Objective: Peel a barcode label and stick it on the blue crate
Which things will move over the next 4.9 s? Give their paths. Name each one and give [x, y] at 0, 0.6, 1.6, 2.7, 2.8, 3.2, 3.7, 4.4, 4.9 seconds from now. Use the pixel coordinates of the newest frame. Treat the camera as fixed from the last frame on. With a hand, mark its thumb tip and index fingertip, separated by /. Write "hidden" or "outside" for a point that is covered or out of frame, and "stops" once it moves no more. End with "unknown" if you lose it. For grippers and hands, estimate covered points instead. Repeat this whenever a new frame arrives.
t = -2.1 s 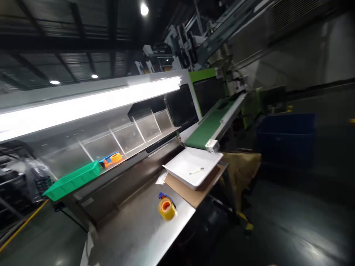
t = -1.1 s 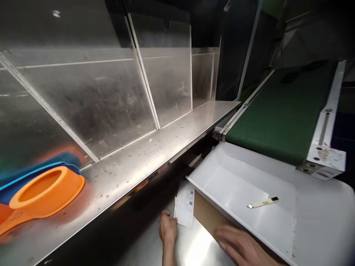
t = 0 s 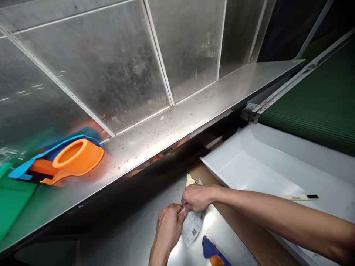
white barcode label: [184, 214] [184, 213] [182, 215] [185, 202] [186, 201] [187, 197] stops
strip of white barcode labels: [192, 228] [203, 220] [209, 218] [212, 208] stops
left hand: [183, 212]/[186, 220] [185, 209]/[185, 210] [188, 217]/[187, 212] unknown
right hand: [188, 210]/[187, 212] [193, 214]/[186, 206] [201, 217]/[199, 212] [186, 191]/[183, 186] [184, 188]/[181, 182] [182, 187]/[180, 184] [182, 185]/[181, 184] [182, 183]/[184, 184] [183, 186]/[182, 185]

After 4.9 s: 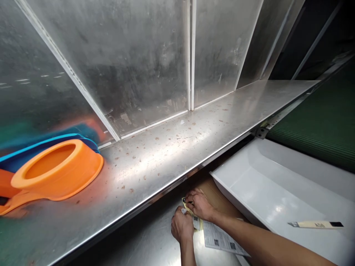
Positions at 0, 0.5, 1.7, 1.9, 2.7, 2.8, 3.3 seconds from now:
right hand: [187, 205]/[186, 204] [193, 201]/[192, 204] unknown

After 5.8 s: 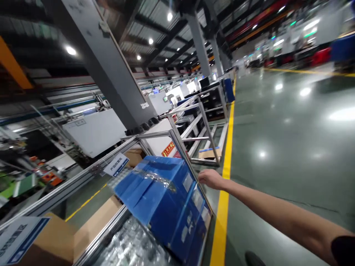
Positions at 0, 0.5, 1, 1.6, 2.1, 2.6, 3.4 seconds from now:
right hand: [199, 185]/[201, 184] [190, 180]/[190, 181] [191, 179]/[191, 181] [190, 177]/[190, 181] [190, 176]/[189, 180] [190, 179]/[190, 181] [191, 178]/[193, 180]

